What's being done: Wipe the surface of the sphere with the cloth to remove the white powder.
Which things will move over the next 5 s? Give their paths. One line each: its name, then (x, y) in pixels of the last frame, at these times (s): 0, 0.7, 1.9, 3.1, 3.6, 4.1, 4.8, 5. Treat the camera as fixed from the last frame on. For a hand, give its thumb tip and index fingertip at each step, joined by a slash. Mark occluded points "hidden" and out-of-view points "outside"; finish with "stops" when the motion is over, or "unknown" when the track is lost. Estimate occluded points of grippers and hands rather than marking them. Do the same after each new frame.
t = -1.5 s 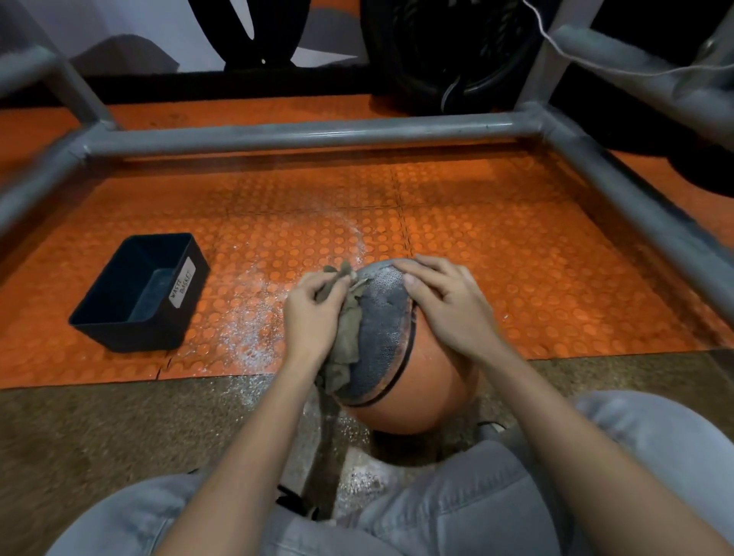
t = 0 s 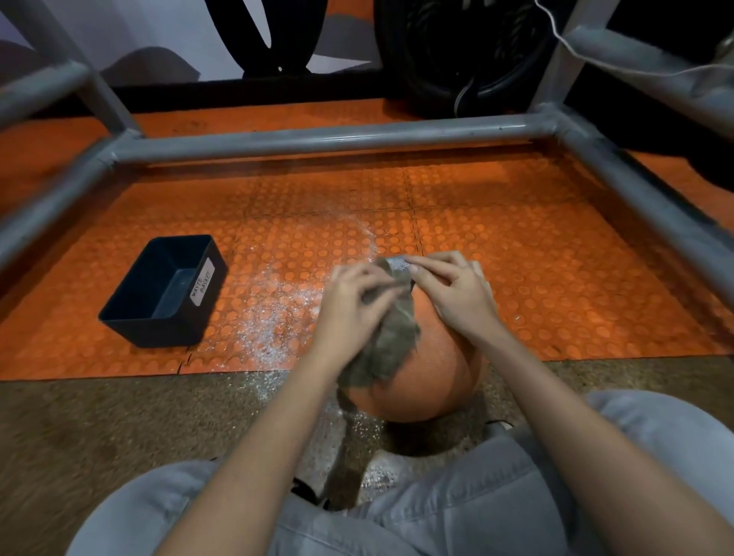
orange and grey medicine ball: (409, 340) (404, 346) (396, 352) (405, 341) (395, 348) (394, 351) (388, 355) (378, 355)
olive green cloth: (387, 332) (350, 313) (346, 335) (382, 320) (359, 327) (356, 329) (367, 333) (310, 336)
left hand: (405, 285)/(401, 279) (356, 260)/(352, 259) (343, 284)/(348, 283) (381, 270)/(382, 262) (356, 277)/(360, 270) (352, 277)/(352, 272) (374, 281)/(371, 274) (313, 282)/(320, 293)
right hand: (410, 261)/(401, 252) (422, 269)/(410, 267) (416, 275)/(401, 259) (436, 265)/(425, 252) (417, 271)/(405, 255) (416, 276)/(402, 260) (401, 280)/(385, 266) (388, 284)/(374, 268)

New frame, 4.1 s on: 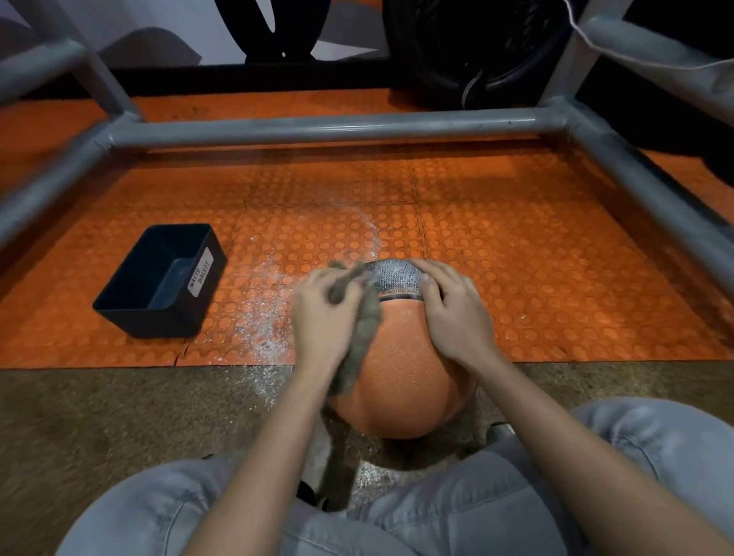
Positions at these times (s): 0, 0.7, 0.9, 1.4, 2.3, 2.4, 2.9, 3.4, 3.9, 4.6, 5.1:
orange and grey medicine ball: (399, 350) (393, 354) (383, 354) (390, 350) (384, 344) (382, 343) (375, 344) (369, 339) (369, 345) (362, 346) (363, 346)
olive green cloth: (360, 326) (372, 330) (312, 332) (336, 344) (439, 338) (449, 321) (393, 288) (398, 318) (422, 335) (402, 350) (412, 353)
left hand: (358, 272)/(358, 267) (380, 276)/(378, 269) (316, 276)/(323, 288) (324, 284)/(321, 278) (350, 276)/(343, 261) (346, 275)/(339, 259) (350, 275)/(341, 258) (344, 256)/(332, 255) (346, 263)/(335, 255) (333, 270)/(324, 261) (350, 275)/(340, 259)
right hand: (424, 273)/(410, 255) (408, 276)/(391, 261) (395, 281)/(380, 263) (417, 276)/(403, 262) (448, 293)/(426, 266) (459, 285)/(439, 247) (385, 289)/(371, 276) (383, 328)/(381, 310) (416, 282)/(410, 277) (393, 293)/(380, 291) (400, 290)/(387, 289)

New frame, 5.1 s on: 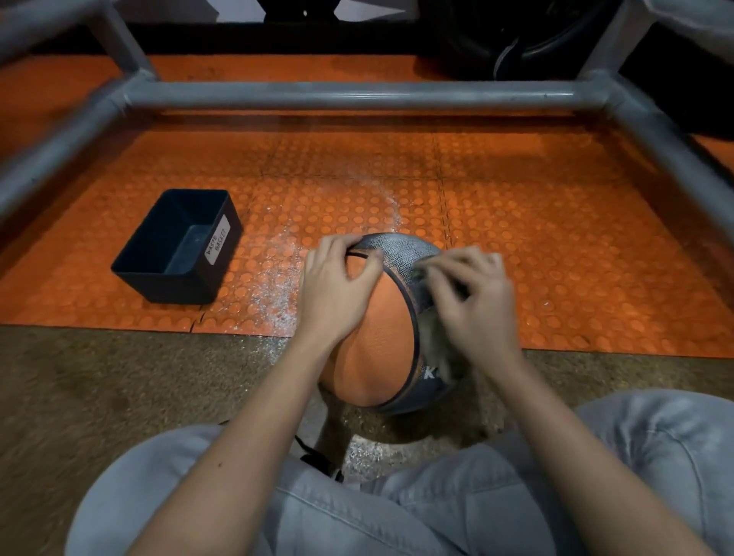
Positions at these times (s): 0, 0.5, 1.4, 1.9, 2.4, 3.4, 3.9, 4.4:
olive green cloth: (439, 332) (465, 325) (423, 341) (416, 332) (425, 345) (421, 337) (416, 351) (464, 328)
left hand: (378, 248)/(365, 231) (386, 250)/(370, 231) (383, 254)/(371, 236) (386, 255)/(375, 238) (388, 259)/(374, 240) (391, 265)/(377, 243) (383, 264)/(373, 244) (408, 311)/(383, 243)
right hand: (430, 267)/(416, 265) (451, 259)/(440, 258) (409, 283)/(398, 287) (389, 296)/(383, 297) (407, 282)/(398, 282) (399, 287)/(390, 292) (400, 305)/(392, 303) (467, 268)/(461, 259)

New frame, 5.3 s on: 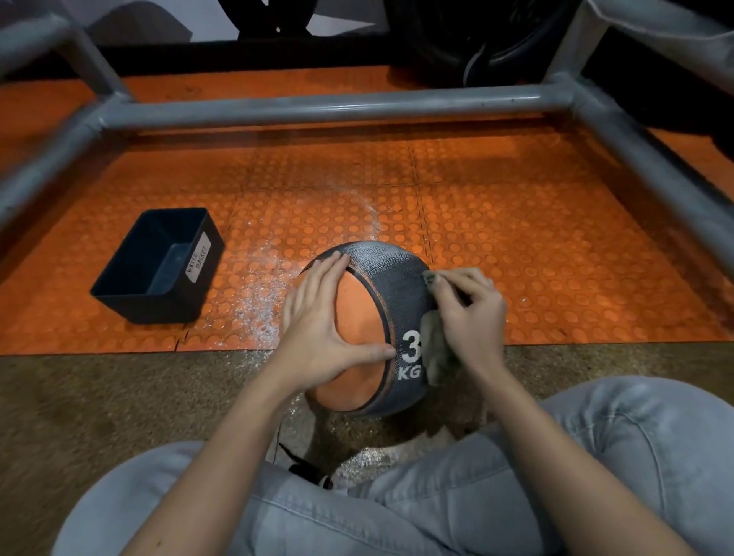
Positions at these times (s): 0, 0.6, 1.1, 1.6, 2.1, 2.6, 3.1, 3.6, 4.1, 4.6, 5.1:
orange and grey medicine ball: (370, 328) (368, 328) (364, 329) (363, 330) (363, 331) (373, 333) (373, 339) (378, 341) stops
olive green cloth: (436, 338) (407, 353) (402, 341) (407, 345) (402, 344) (444, 327) (427, 350) (448, 345) (434, 349) (434, 349) (455, 332)
left hand: (397, 349)/(351, 247) (394, 345)/(349, 247) (392, 352)/(349, 251) (393, 355)/(348, 251) (392, 362)/(347, 254) (390, 337)/(347, 250) (404, 353)/(354, 256) (417, 359)/(363, 259) (413, 353)/(355, 258) (420, 356)/(356, 257) (430, 362)/(362, 256)
right hand: (435, 276)/(424, 268) (401, 298)/(389, 297) (389, 280)/(375, 283) (388, 278)/(375, 274) (386, 284)/(374, 285) (437, 268)/(431, 258) (393, 283)/(381, 285) (430, 274)/(416, 275) (412, 277)/(398, 279) (413, 275)/(401, 275) (439, 264)/(426, 259)

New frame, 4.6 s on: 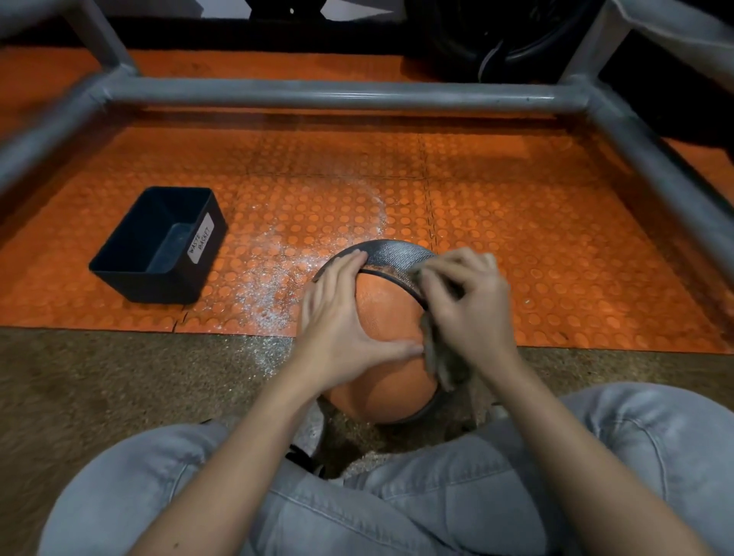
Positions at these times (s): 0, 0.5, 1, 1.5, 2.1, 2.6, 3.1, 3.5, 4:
orange and grey medicine ball: (385, 331) (388, 332) (389, 332) (388, 333) (384, 329) (397, 330) stops
olive green cloth: (442, 344) (463, 329) (459, 335) (439, 348) (440, 345) (465, 340) (440, 339) (422, 328) (442, 337)
left hand: (429, 350)/(367, 246) (439, 357)/(373, 246) (436, 352)/(373, 246) (427, 349)/(369, 247) (433, 340)/(364, 249) (429, 357)/(389, 245) (426, 349)/(380, 245) (422, 352)/(382, 247) (437, 361)/(387, 249)
right hand: (424, 269)/(412, 268) (451, 259)/(438, 253) (450, 258)/(435, 254) (424, 277)/(411, 276) (418, 272)/(405, 272) (433, 272)/(422, 273) (416, 301)/(406, 305) (407, 306)/(399, 310) (418, 294)/(410, 299)

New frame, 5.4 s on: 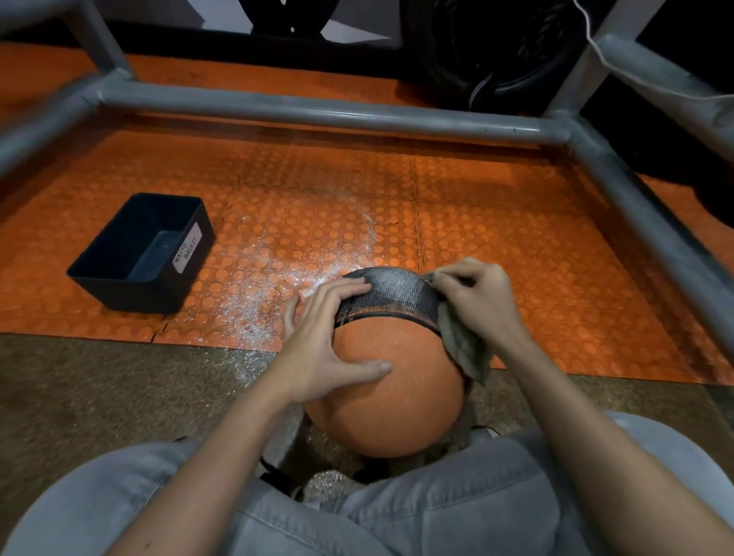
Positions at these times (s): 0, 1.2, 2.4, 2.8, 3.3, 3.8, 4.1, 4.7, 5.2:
orange and grey medicine ball: (387, 361) (385, 354) (382, 358) (368, 371) (380, 373) stops
olive green cloth: (462, 338) (445, 355) (354, 344) (350, 333) (348, 355) (349, 359) (338, 338) (332, 352) (313, 338)
left hand: (394, 368)/(377, 291) (414, 375)/(372, 275) (329, 309)/(320, 305) (376, 342)/(372, 309) (370, 321)/(363, 315) (387, 330)/(385, 317) (368, 301)/(369, 295) (368, 317)/(368, 309) (349, 294)/(353, 295)
right hand: (439, 274)/(426, 274) (433, 288)/(420, 290) (409, 289)/(401, 267) (394, 311)/(388, 273) (413, 314)/(404, 282) (411, 317)/(401, 286) (411, 315)/(401, 284) (407, 324)/(395, 291) (411, 324)/(401, 291)

